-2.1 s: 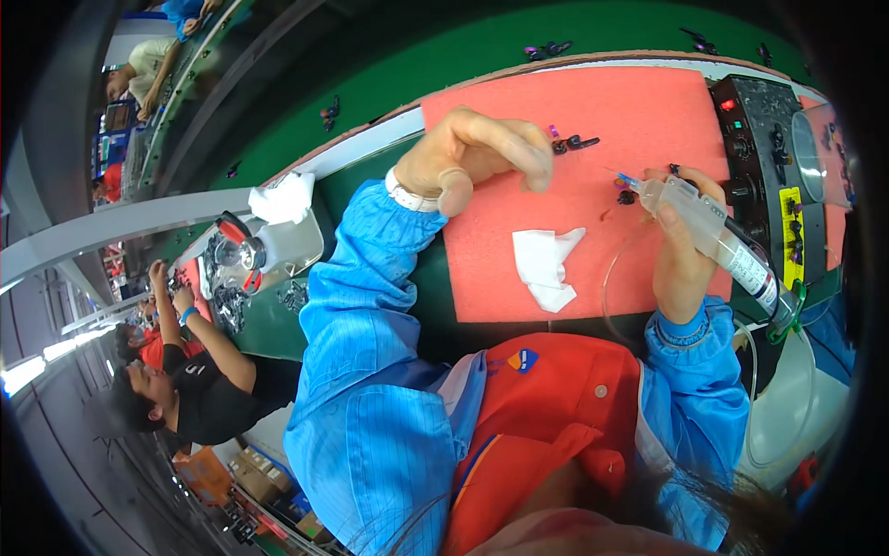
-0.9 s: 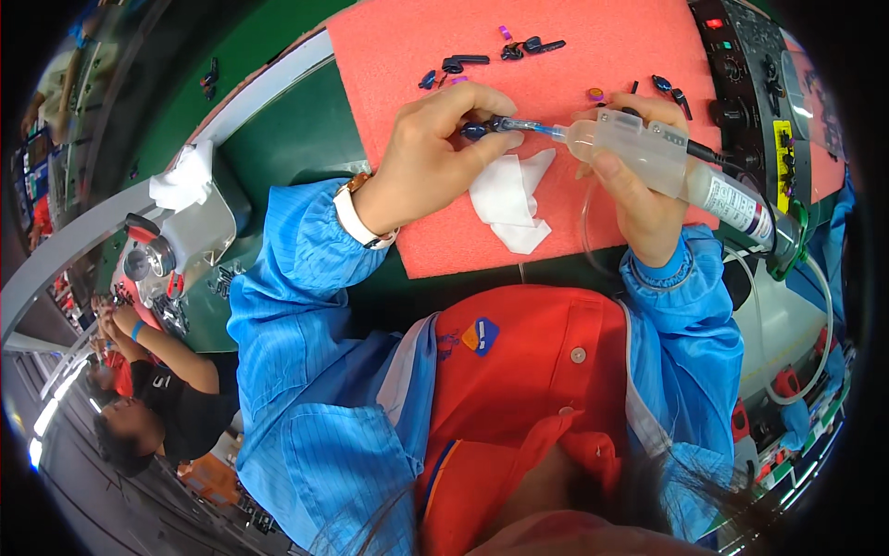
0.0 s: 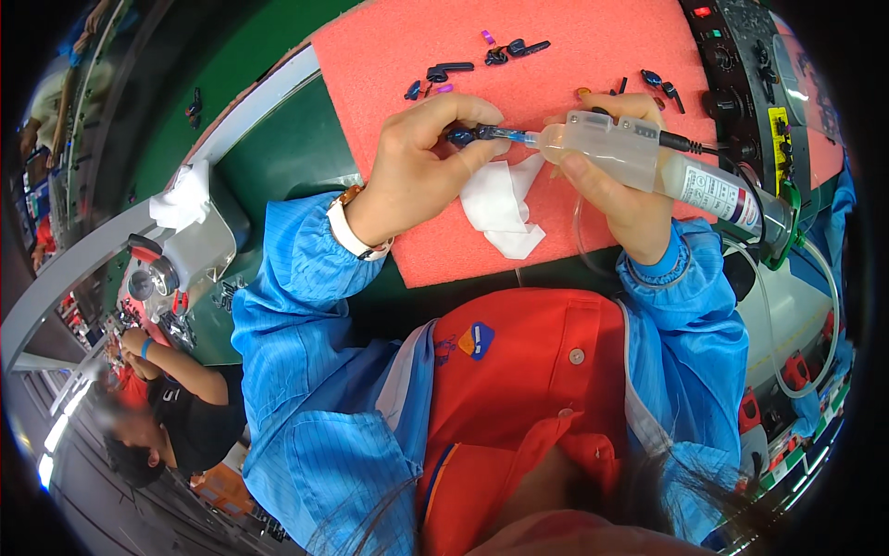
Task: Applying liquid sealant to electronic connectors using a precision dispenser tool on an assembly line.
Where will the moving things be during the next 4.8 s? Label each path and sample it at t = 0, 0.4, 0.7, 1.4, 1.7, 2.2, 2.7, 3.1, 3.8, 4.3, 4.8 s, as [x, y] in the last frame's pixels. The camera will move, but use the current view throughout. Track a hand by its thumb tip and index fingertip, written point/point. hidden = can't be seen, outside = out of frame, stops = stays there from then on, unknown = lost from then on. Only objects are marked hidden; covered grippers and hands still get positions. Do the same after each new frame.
clear sealant dispenser syringe: [658, 167] [658, 166] [660, 177] [670, 185] [673, 184] [662, 213] [670, 182] [657, 177] [661, 171] [663, 172] [672, 169]
right hand: [565, 161]/[585, 98] [561, 157]/[586, 96] [562, 163]/[593, 105] [572, 166]/[601, 108] [575, 164]/[605, 111] [567, 176]/[604, 122] [580, 165]/[604, 105] [560, 167]/[589, 109] [570, 162]/[590, 108] [570, 163]/[590, 106] [575, 163]/[578, 136]

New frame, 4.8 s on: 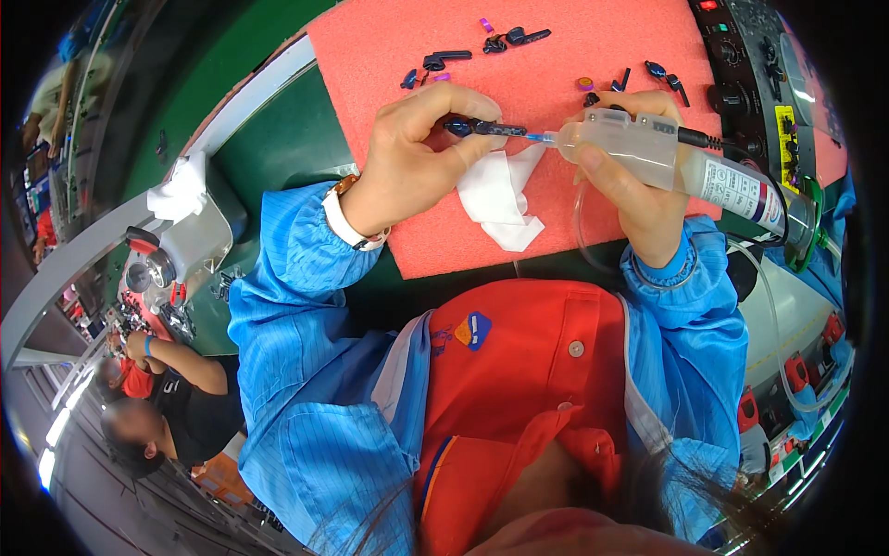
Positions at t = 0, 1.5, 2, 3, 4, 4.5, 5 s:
clear sealant dispenser syringe: [676, 163] [625, 206] [636, 204] [618, 213] [639, 194] [699, 171] [715, 168]
white wiping cloth: [500, 197] [500, 197] [500, 197] [517, 144] [484, 227] stops
dark blue earbud: [481, 126] [514, 150] [527, 162] hidden [485, 176] [233, 28] [233, 28]
left hand: [493, 140]/[491, 116] [511, 158]/[510, 125] [503, 185]/[502, 142] [509, 153]/[511, 132] [524, 155]/[512, 120] outside [426, 67]/[434, 37]
right hand: [576, 154]/[580, 126] [547, 147]/[569, 101] [554, 147]/[585, 107] [545, 164]/[568, 130] [566, 150]/[610, 97] [612, 120]/[656, 72] [659, 129]/[679, 71]

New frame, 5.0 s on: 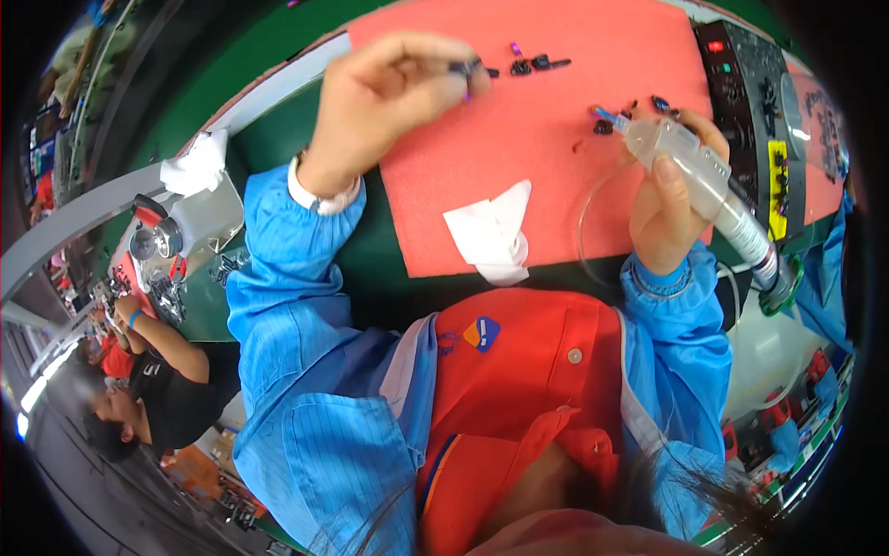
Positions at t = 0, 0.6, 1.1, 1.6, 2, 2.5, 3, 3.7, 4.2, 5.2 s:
clear sealant dispenser syringe: [706, 192] [675, 192] [687, 200] [684, 198] [682, 204] [691, 207] [676, 195] [669, 206] [669, 212] [664, 184]
dark blue earbud: [465, 67] [502, 139] hidden hidden hidden hidden [502, 145] stops
left hand: [462, 81]/[473, 55] [516, 156]/[515, 126] [515, 156]/[519, 130] [510, 160]/[517, 130] [507, 161]/[514, 133] [509, 161]/[512, 135] [508, 161]/[510, 135] [509, 160]/[507, 140] [510, 159]/[507, 138] [506, 159]/[516, 137]
right hand: [658, 155]/[681, 106] [589, 177]/[622, 123] [579, 171]/[601, 118] [578, 172]/[598, 117] [576, 174]/[602, 122] [584, 177]/[608, 127] [588, 175]/[613, 127] [585, 180]/[618, 135] [583, 182]/[617, 138] [579, 174]/[600, 127]

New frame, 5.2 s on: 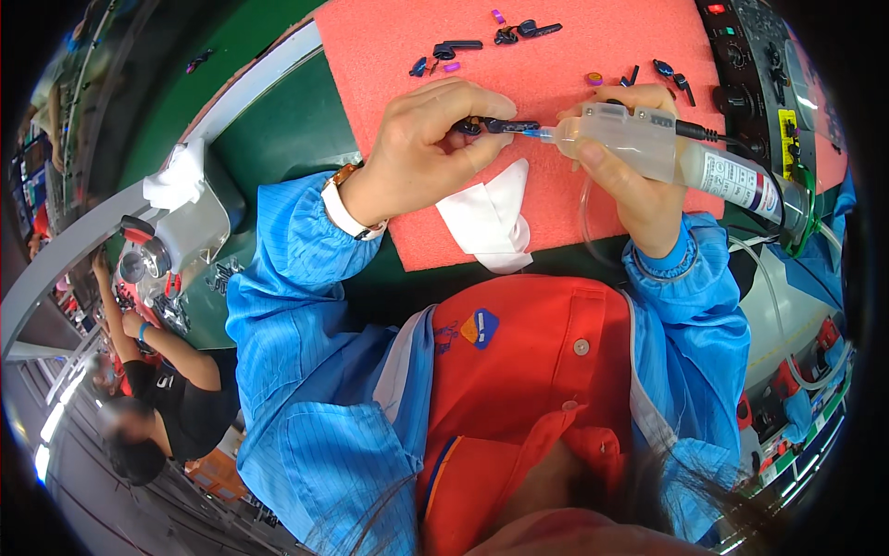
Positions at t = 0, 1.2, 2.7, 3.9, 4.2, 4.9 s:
clear sealant dispenser syringe: [675, 157] [682, 155] [708, 142] [684, 158] [678, 156] [672, 163]
dark blue earbud: [493, 125] [494, 125] outside [253, 9] stops
dark blue earbud: hidden hidden outside [502, 118] stops
left hand: [498, 136]/[506, 111] [493, 141]/[499, 115] outside [503, 136]/[507, 104] unknown
right hand: [580, 149]/[599, 95] [584, 145]/[592, 113] [634, 114]/[644, 73] [595, 140]/[611, 85] [589, 139]/[603, 85] [576, 145]/[600, 85]

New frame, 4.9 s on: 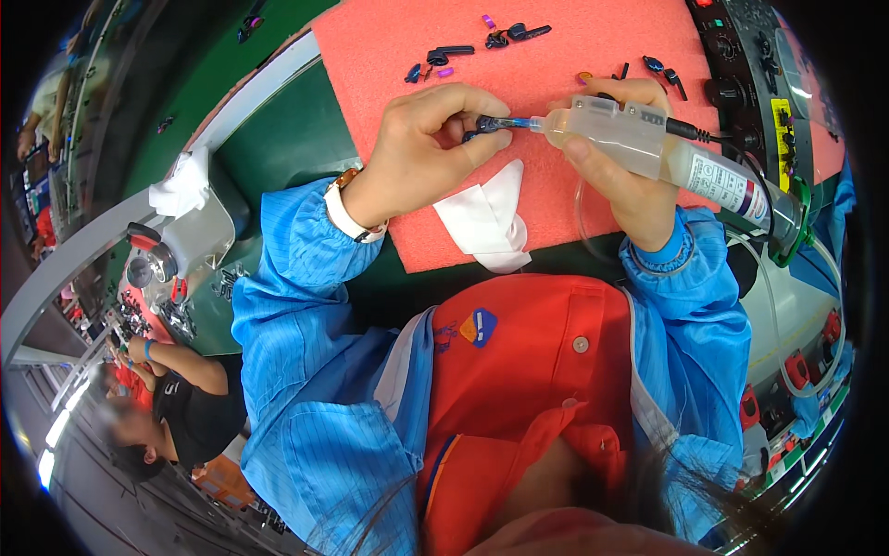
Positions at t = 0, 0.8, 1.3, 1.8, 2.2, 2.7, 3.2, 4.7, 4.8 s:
clear sealant dispenser syringe: [663, 157] [675, 157] [679, 161] [668, 184] [676, 157] [660, 151] [669, 147] [692, 138] [693, 137]
dark blue earbud: [492, 125] [491, 126] [490, 124] [485, 126] [489, 122] [486, 128] [485, 129] outside outside
left hand: [503, 139]/[502, 117] [496, 144]/[498, 116] [493, 142]/[496, 114] [495, 130]/[489, 117] [500, 132]/[497, 112] [501, 133]/[500, 115] [498, 135]/[497, 118] outside outside
right hand: [567, 145]/[589, 84] [575, 143]/[591, 100] [580, 141]/[588, 111] [569, 157]/[609, 105] [576, 150]/[600, 93] [567, 145]/[582, 89] [575, 140]/[592, 90] [609, 118]/[622, 72] [608, 117]/[621, 71]

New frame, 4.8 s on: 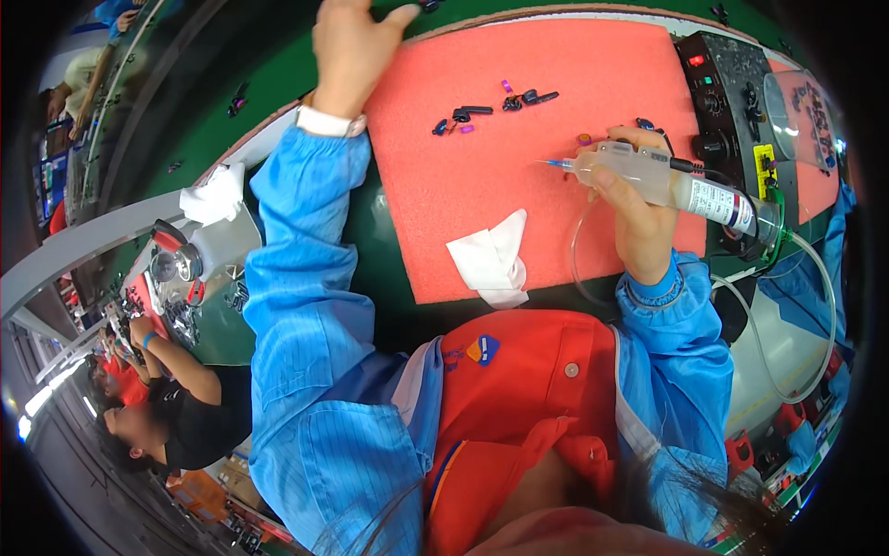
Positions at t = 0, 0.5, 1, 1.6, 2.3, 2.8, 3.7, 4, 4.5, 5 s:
clear sealant dispenser syringe: [674, 188] [686, 193] [661, 202] [651, 201] [651, 215] [657, 213] [663, 212] [663, 215] [657, 216] [665, 211]
dark blue earbud: [367, 34] [338, 54] stops
dark blue earbud: [431, 4] [478, 106] [515, 174] stops
left hand: [408, 1]/outside [461, 115]/[472, 84] [511, 186]/[518, 163] [509, 189]/[517, 164] [514, 190]/[513, 165] [514, 193]/[513, 165] [512, 189]/[511, 165] [512, 189]/[511, 165] [511, 182]/[508, 163] [511, 182]/[508, 163]
right hand: [601, 173]/[615, 132] [616, 172]/[630, 133] [583, 194]/[601, 145] [571, 192]/[592, 145] [571, 204]/[595, 154] [577, 200]/[599, 153] [580, 196]/[603, 152] [580, 199]/[602, 151] [579, 196]/[603, 153] [585, 192]/[606, 148]

